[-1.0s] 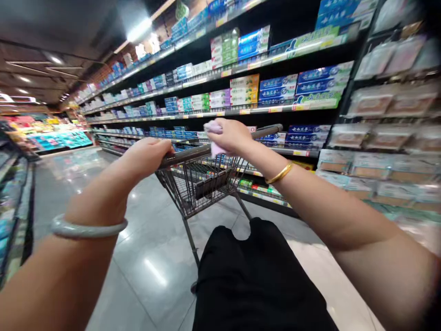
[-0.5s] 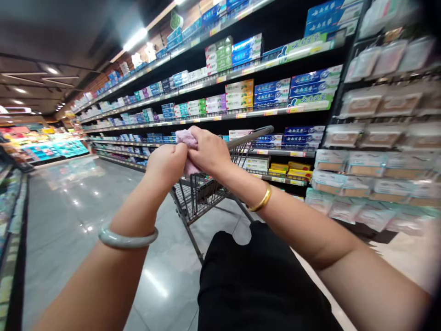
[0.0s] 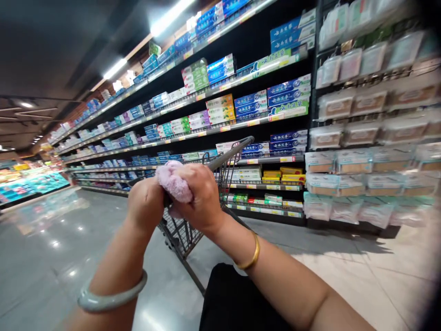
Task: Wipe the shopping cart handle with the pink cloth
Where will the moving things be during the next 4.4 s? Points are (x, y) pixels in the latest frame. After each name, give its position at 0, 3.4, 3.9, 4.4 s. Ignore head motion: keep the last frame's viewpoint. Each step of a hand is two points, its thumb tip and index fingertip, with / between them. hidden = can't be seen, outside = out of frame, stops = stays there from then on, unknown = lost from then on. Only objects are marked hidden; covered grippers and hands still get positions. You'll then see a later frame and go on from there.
pink cloth: (174, 182) (220, 201) (220, 205) hidden
gray wire shopping cart: (193, 216) hidden hidden (246, 187)
right hand: (179, 185)/(176, 174) (216, 196)/(217, 190) (217, 199)/(218, 194) unknown

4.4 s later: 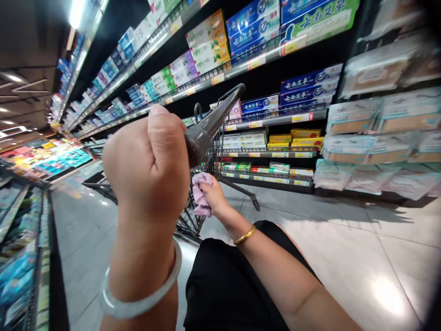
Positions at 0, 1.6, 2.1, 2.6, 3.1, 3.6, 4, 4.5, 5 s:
pink cloth: hidden (186, 220) (204, 229) (198, 231) (200, 202) (206, 204) (211, 200) (197, 161) (194, 211)
gray wire shopping cart: (193, 179) (130, 205) (98, 229) (128, 215) (128, 204) (111, 211) (102, 220) (107, 218) (98, 226)
left hand: (151, 106)/(184, 150) (134, 180)/(148, 199) (157, 183)/(165, 203) (148, 189)/(143, 197) (160, 172)/(155, 180) (170, 165)/(162, 173) (169, 164)/(167, 170) (141, 172)/(143, 188) (143, 171)/(145, 182)

